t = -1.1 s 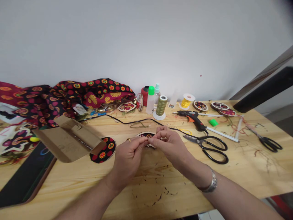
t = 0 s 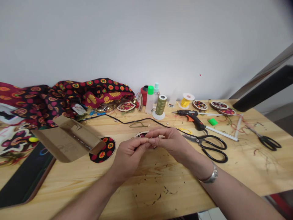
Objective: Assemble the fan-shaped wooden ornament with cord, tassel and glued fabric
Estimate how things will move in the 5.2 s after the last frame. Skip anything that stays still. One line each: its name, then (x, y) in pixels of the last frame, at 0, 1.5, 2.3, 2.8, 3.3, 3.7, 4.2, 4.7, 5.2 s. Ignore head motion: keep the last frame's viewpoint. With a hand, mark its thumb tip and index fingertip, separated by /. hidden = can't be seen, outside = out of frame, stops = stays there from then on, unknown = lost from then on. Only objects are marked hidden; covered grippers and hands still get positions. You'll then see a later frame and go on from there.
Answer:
green tassel with yellow cord loop: hidden (155, 148) (153, 147) (149, 143) (146, 140) (147, 141) (146, 138) (147, 137) (149, 138)
left hand: (150, 144)/(155, 143) (153, 148)/(156, 153) (151, 145)/(154, 149) (148, 141)/(150, 149) (145, 139)/(147, 146) (146, 139)/(148, 150) (145, 138)/(147, 144) (147, 138)/(149, 142) (148, 140)/(151, 144)
right hand: (150, 141)/(146, 138) (150, 138)/(152, 143) (156, 137)/(145, 128) (150, 142)/(148, 139) (154, 135)/(148, 124) (149, 143)/(142, 134) (148, 139)/(147, 139) (148, 139)/(148, 137) (150, 136)/(150, 137)

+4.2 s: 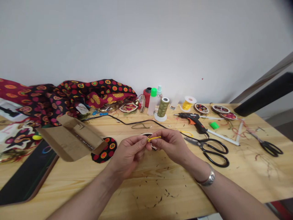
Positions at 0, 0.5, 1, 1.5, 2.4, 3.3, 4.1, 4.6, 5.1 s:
left hand: (148, 139)/(149, 146) (150, 140)/(152, 144) (151, 141)/(154, 146) (152, 142)/(154, 144) (149, 140)/(151, 145) (148, 142)/(151, 141) (147, 140)/(150, 143) (146, 139)/(149, 144) (147, 142)/(151, 140)
right hand: (151, 140)/(150, 141) (151, 140)/(151, 139) (153, 138)/(153, 139) (153, 137)/(154, 140) (151, 143)/(148, 139) (152, 141)/(156, 147) (150, 140)/(152, 144) (152, 140)/(149, 141) (154, 142)/(149, 141)

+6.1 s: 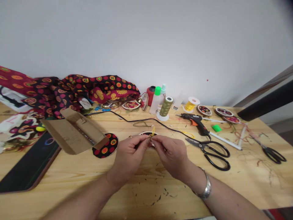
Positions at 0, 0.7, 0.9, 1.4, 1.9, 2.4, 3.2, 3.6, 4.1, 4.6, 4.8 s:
left hand: (149, 140)/(154, 137) (149, 139)/(153, 139) (149, 138)/(152, 140) (149, 138)/(152, 142) (148, 136)/(151, 141) (147, 136)/(150, 144) (146, 136)/(150, 140) (147, 136)/(148, 139) (148, 135)/(147, 143) (147, 134)/(146, 144) (147, 134)/(145, 144)
right hand: (155, 142)/(151, 141) (156, 143)/(150, 139) (156, 144)/(150, 139) (155, 146)/(150, 139) (156, 147)/(150, 139) (155, 144)/(150, 141) (158, 146)/(148, 136) (155, 147)/(146, 139) (153, 140)/(150, 136) (151, 141)/(151, 145) (150, 143)/(150, 148)

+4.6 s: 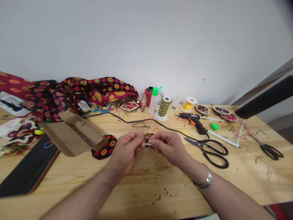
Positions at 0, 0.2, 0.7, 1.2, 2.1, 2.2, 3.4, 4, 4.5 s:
green tassel with yellow cord loop: (146, 135) (146, 137) (148, 134) (148, 134) (139, 128) (140, 129) (150, 134) (148, 136) (147, 134)
left hand: (146, 135)/(145, 144) (145, 134)/(143, 145) (147, 135)/(148, 142) (148, 137)/(148, 141) (140, 130)/(139, 130) (142, 131)/(141, 131) (149, 139)/(150, 137) (148, 136)/(148, 137) (150, 139)/(150, 139)
right hand: (149, 141)/(150, 145) (149, 143)/(149, 148) (149, 140)/(148, 145) (151, 140)/(147, 146) (146, 167)/(159, 175) (148, 157)/(161, 168) (151, 136)/(150, 144) (150, 143)/(145, 147) (156, 137)/(151, 138)

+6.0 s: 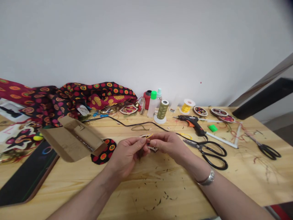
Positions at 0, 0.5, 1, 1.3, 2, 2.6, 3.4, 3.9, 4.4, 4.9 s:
green tassel with yellow cord loop: (147, 139) (150, 141) (152, 142) (153, 143) (152, 145) (154, 144) (172, 122) (153, 149) (173, 137) (146, 184)
left hand: (149, 140)/(149, 145) (151, 143)/(154, 148) (153, 145)/(155, 149) (153, 148)/(157, 150) (155, 151)/(157, 144) (154, 149)/(158, 154) (165, 170)/(167, 181) (157, 153)/(160, 163) (172, 204)/(180, 206) (136, 130)/(136, 126)
right hand: (150, 142)/(147, 146) (152, 137)/(151, 143) (151, 139)/(153, 147) (155, 133)/(159, 141) (151, 143)/(151, 144) (155, 134)/(160, 141) (174, 117)/(177, 126) (153, 145)/(154, 149) (175, 134)/(173, 140) (149, 166)/(149, 174)

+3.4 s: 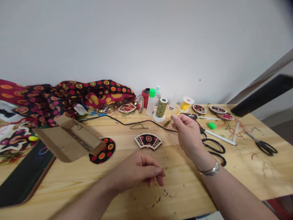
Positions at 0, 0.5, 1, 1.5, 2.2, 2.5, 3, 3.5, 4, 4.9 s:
green tassel with yellow cord loop: (170, 120) (152, 148) (172, 135) (145, 183) stops
left hand: (164, 169)/(166, 179) (156, 152)/(159, 162) (171, 202)/(179, 203) (134, 129)/(134, 125) (138, 137)/(138, 127) (140, 137)/(138, 127) (144, 136)/(146, 132) (147, 139)/(150, 133) (147, 137)/(149, 132) (145, 137)/(149, 132)
right hand: (173, 116)/(176, 124) (152, 144)/(153, 148) (173, 132)/(172, 138) (148, 165)/(149, 172) (152, 146)/(151, 127) (153, 147)/(153, 126) (151, 147)/(153, 122) (157, 136)/(155, 136) (157, 135)/(157, 138) (158, 133)/(160, 139)

